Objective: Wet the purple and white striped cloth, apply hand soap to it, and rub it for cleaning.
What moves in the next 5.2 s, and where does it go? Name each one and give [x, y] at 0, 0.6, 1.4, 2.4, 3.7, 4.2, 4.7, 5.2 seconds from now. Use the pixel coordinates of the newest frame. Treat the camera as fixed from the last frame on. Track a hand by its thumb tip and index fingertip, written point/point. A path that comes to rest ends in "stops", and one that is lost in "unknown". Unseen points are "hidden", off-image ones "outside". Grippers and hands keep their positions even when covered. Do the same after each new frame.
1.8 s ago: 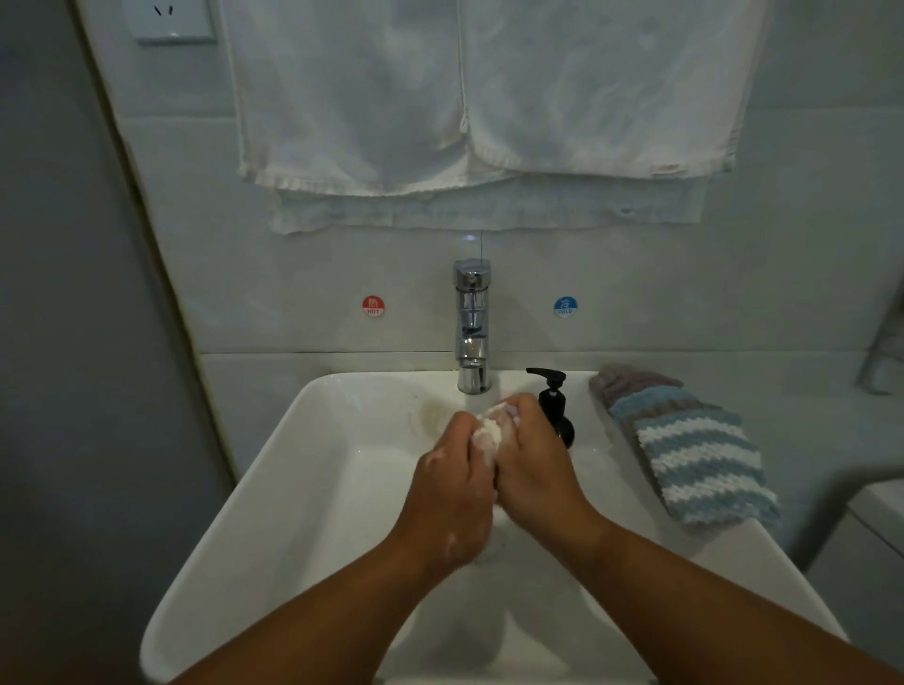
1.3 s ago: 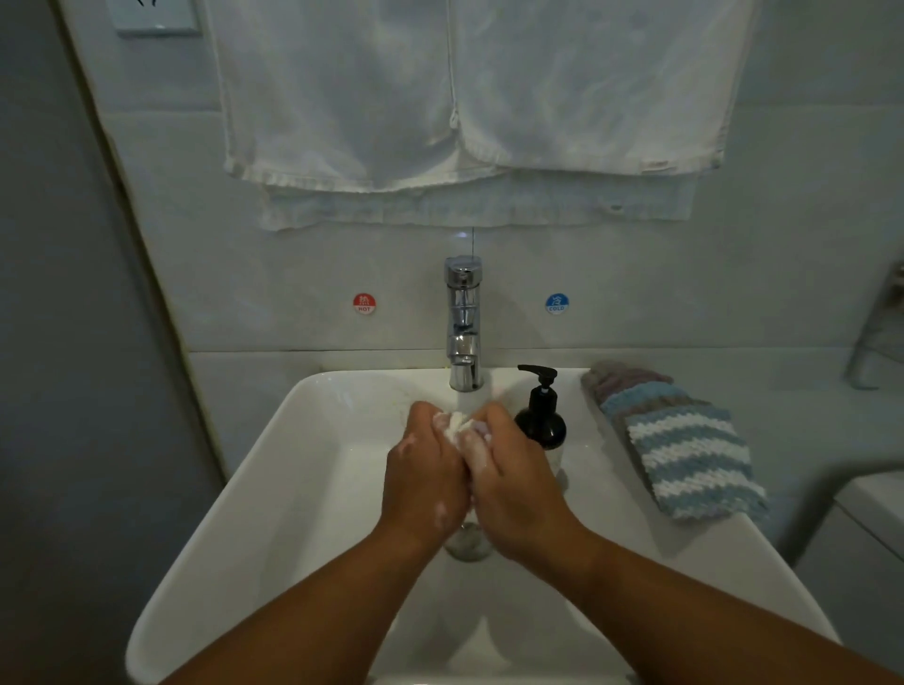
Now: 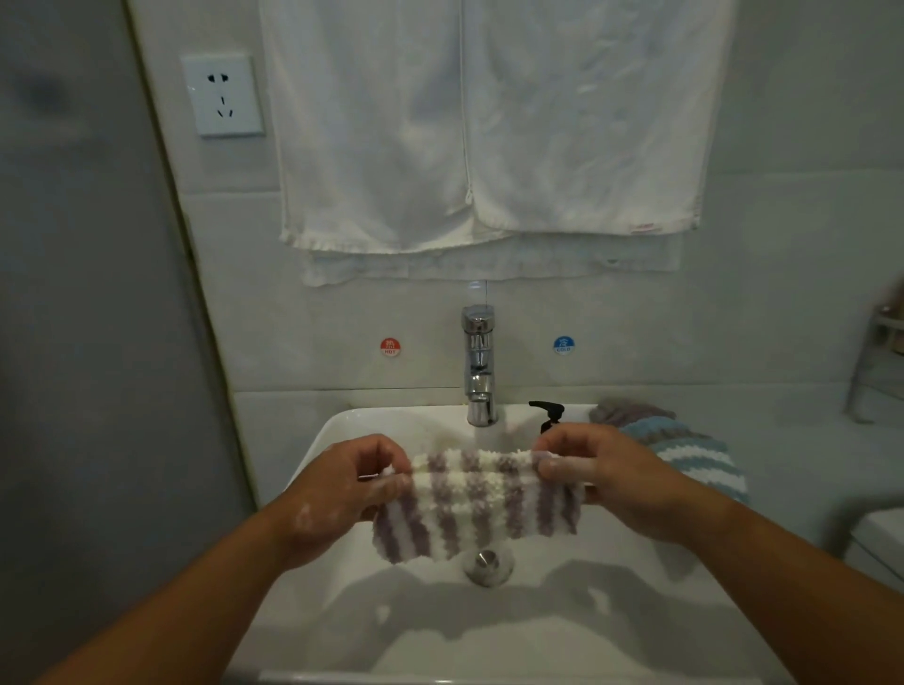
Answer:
purple and white striped cloth: [477, 501] [472, 494] [484, 484] [495, 458] [477, 477] [484, 474] [493, 501] [497, 488]
left hand: [408, 483]/[406, 483] [448, 467]/[455, 468] [443, 451]/[453, 453] [481, 433]/[491, 436] [462, 434]/[470, 448] [480, 460]/[477, 465] [482, 459]/[482, 466] [489, 460]/[496, 477]
right hand: [533, 473]/[532, 468] [490, 455]/[502, 472] [492, 460]/[488, 451] [491, 426]/[488, 440] [472, 461]/[469, 486] [486, 441]/[484, 468] [493, 444]/[483, 466] [484, 487]/[482, 515]

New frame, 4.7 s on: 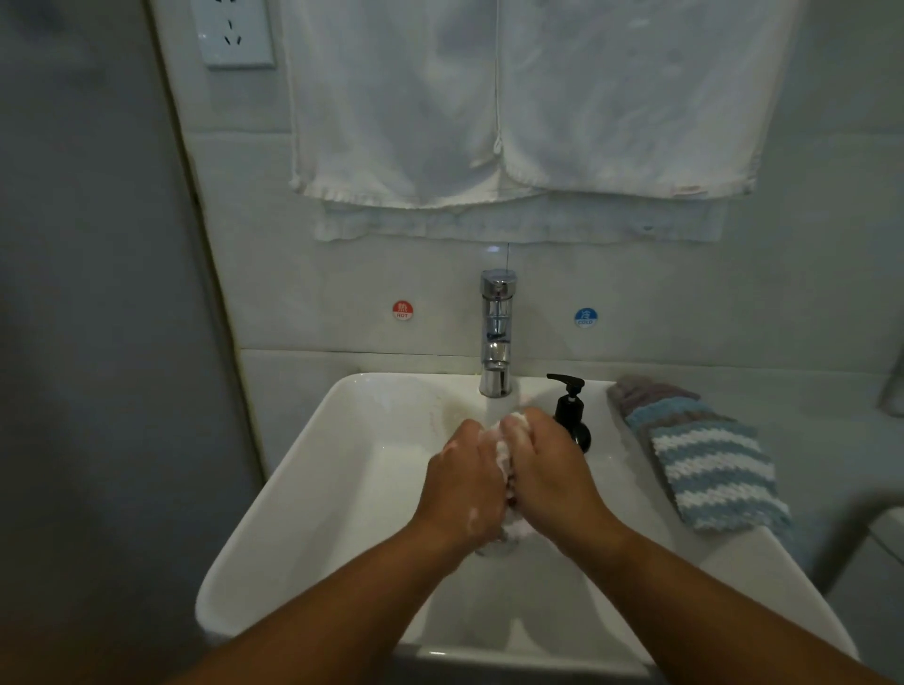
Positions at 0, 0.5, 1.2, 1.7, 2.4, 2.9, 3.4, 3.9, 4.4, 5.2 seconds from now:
purple and white striped cloth: [506, 473] [510, 460] [517, 460] [501, 463] [516, 461] [493, 457] [511, 456] [508, 456] [488, 449] [495, 447]
left hand: [496, 430]/[496, 436] [504, 431]/[510, 449] [505, 440]/[516, 454] [484, 425]/[492, 437] [504, 432]/[510, 438] [502, 448]/[487, 437] [506, 447]/[506, 449] [489, 433]/[493, 434] [490, 428]/[479, 426] [503, 436]/[490, 432]
right hand: [509, 415]/[496, 437] [496, 459]/[493, 487] [512, 440]/[505, 456] [495, 465]/[490, 493] [502, 450]/[496, 478] [501, 436]/[494, 455] [525, 422]/[518, 431] [501, 470]/[498, 467] [491, 447]/[491, 457] [507, 429]/[500, 440]

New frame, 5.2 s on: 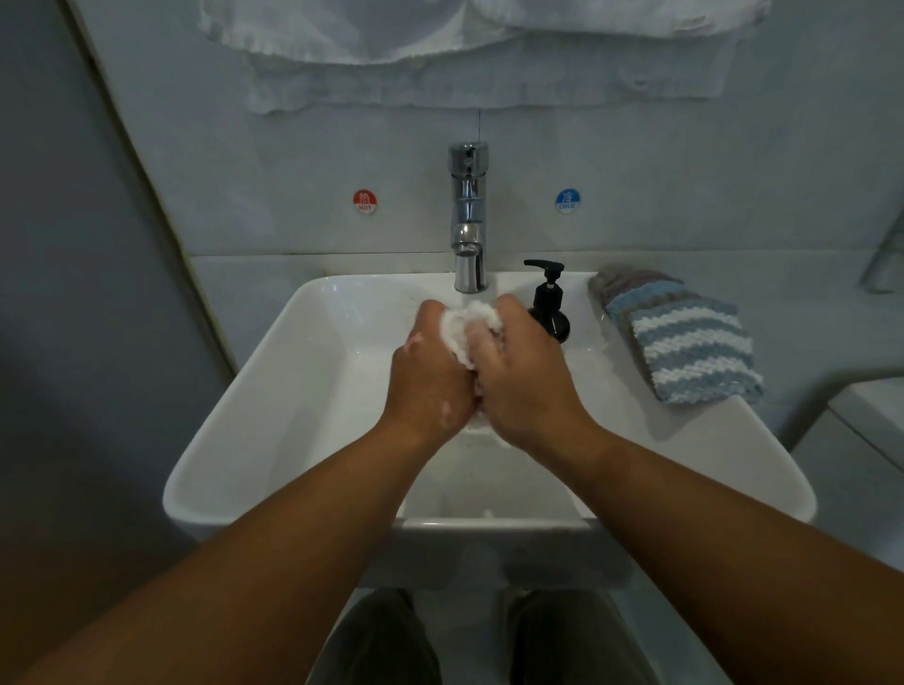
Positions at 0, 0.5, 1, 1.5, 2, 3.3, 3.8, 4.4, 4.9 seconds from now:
purple and white striped cloth: [468, 335] [487, 339] [474, 341] [465, 336] [479, 337] [482, 350] [476, 353] [478, 345] [480, 330]
left hand: [476, 323]/[462, 320] [490, 332]/[486, 334] [456, 309]/[456, 317] [464, 319]/[457, 318] [447, 339]/[459, 291] [505, 324]/[491, 327] [475, 334]/[461, 324] [499, 367]/[476, 330] [459, 330]/[464, 303]
right hand: [479, 314]/[473, 327] [496, 318]/[486, 335] [474, 347]/[463, 375] [476, 321]/[466, 339] [512, 327]/[485, 305] [488, 320]/[491, 312] [474, 364]/[473, 359] [472, 335]/[481, 330] [499, 303]/[489, 317]

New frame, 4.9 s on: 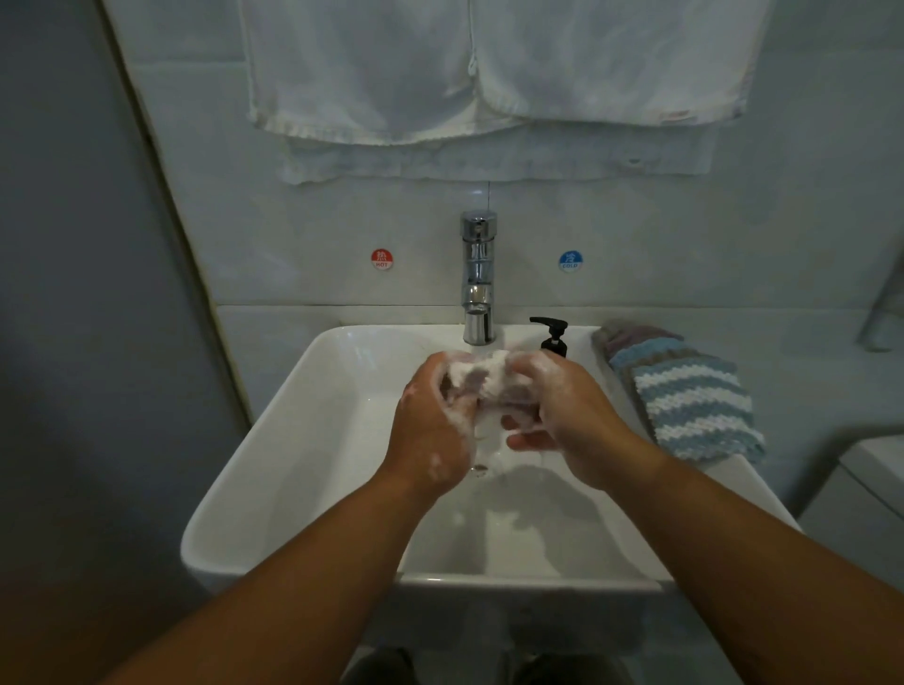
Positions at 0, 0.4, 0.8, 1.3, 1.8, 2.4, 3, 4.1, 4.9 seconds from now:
purple and white striped cloth: [489, 384] [492, 394] [504, 396] [485, 404] [477, 388] [484, 393] [497, 396] [494, 384] [502, 394]
left hand: [468, 384]/[474, 358] [472, 361]/[475, 373] [495, 388]/[491, 386] [478, 397]/[470, 378] [480, 386]/[467, 368] [465, 401]/[478, 376] [482, 409]/[492, 386] [483, 400]/[479, 367] [497, 390]/[501, 380]
right hand: [506, 359]/[497, 372] [492, 398]/[487, 376] [520, 386]/[512, 384] [477, 417]/[482, 401] [478, 391]/[478, 366] [490, 394]/[487, 400] [507, 394]/[503, 396] [512, 371]/[509, 350] [515, 387]/[505, 365]

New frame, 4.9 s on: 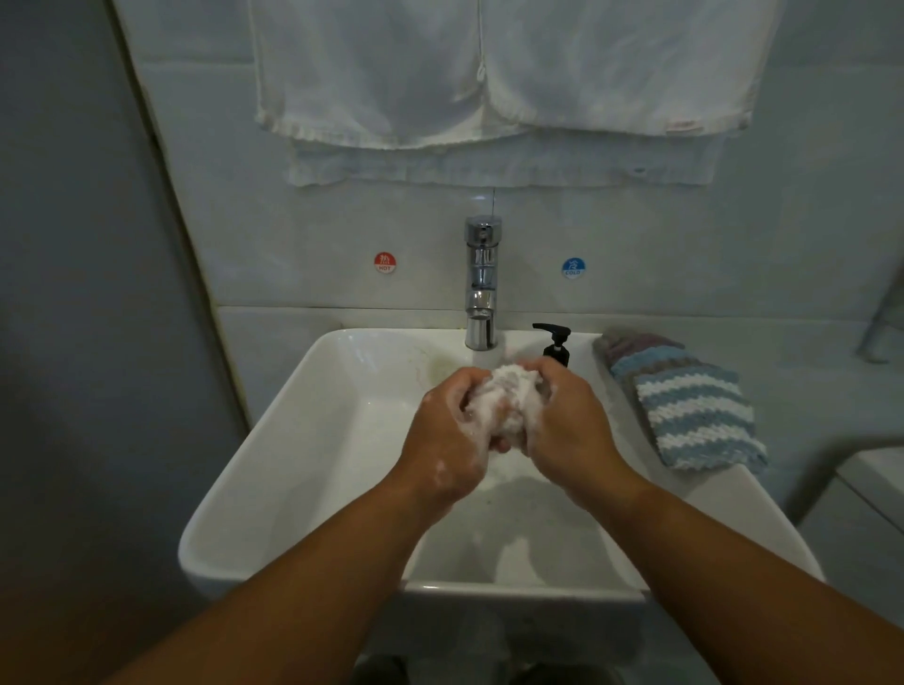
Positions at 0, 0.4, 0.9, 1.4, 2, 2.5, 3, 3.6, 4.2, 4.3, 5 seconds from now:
purple and white striped cloth: [506, 400] [496, 400] [489, 406] [504, 402] [486, 404] [488, 405] [499, 399] [494, 410] [503, 401] stops
left hand: [501, 396]/[505, 386] [482, 400]/[490, 384] [469, 389]/[481, 376] [490, 400]/[499, 399] [474, 377]/[473, 370] [468, 395]/[477, 380] [483, 406]/[493, 394] [471, 382]/[479, 373] [495, 410]/[494, 397] [498, 403]/[494, 388] [484, 405]/[495, 398]
right hand: [519, 393]/[508, 371] [504, 397]/[497, 388] [489, 391]/[488, 389] [515, 388]/[503, 370] [503, 417]/[496, 405] [487, 401]/[484, 384] [511, 397]/[501, 377] [505, 416]/[502, 413] [515, 394]/[507, 382] [519, 415]/[509, 395] [508, 391]/[502, 384]

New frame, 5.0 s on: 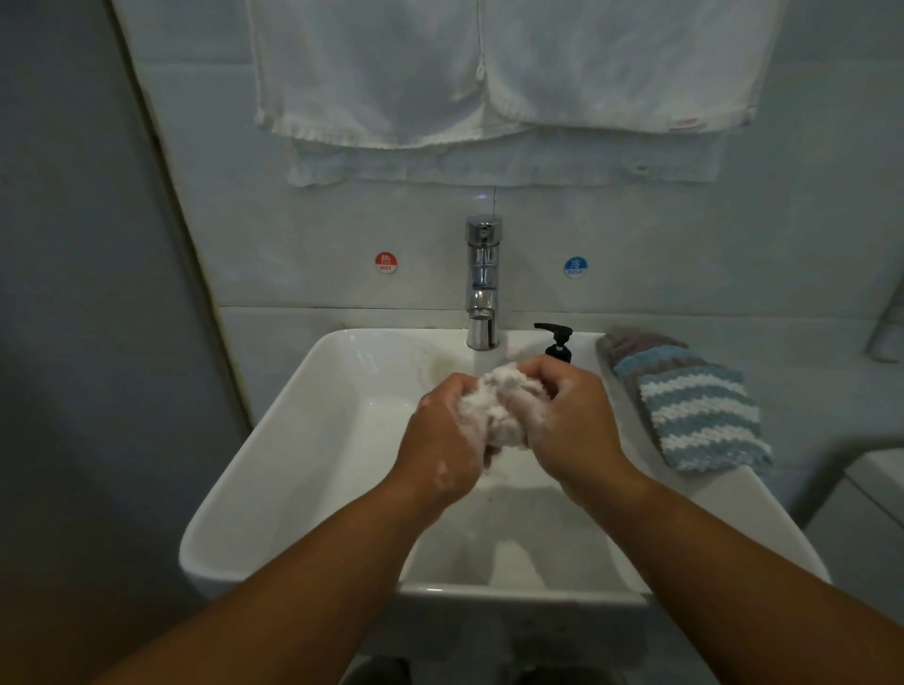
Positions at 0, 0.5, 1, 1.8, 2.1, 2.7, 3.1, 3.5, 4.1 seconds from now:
purple and white striped cloth: [501, 405] [482, 387] [496, 391] [488, 397] [495, 399] [497, 402] [487, 399] [476, 400] [449, 367]
left hand: [484, 406]/[494, 399] [485, 379]/[478, 366] [495, 379]/[499, 364] [484, 385]/[485, 372] [491, 384]/[492, 371] [494, 375]/[496, 369] [491, 372]/[497, 366] [465, 368]/[479, 363] [451, 337]/[456, 345]
right hand: [507, 392]/[502, 384] [496, 392]/[498, 377] [492, 260]/[504, 233] [476, 220]/[481, 209] [474, 208]/[480, 199] [474, 206]/[481, 196] [511, 320]/[525, 300] [473, 365]/[465, 360] [465, 324]/[452, 346]

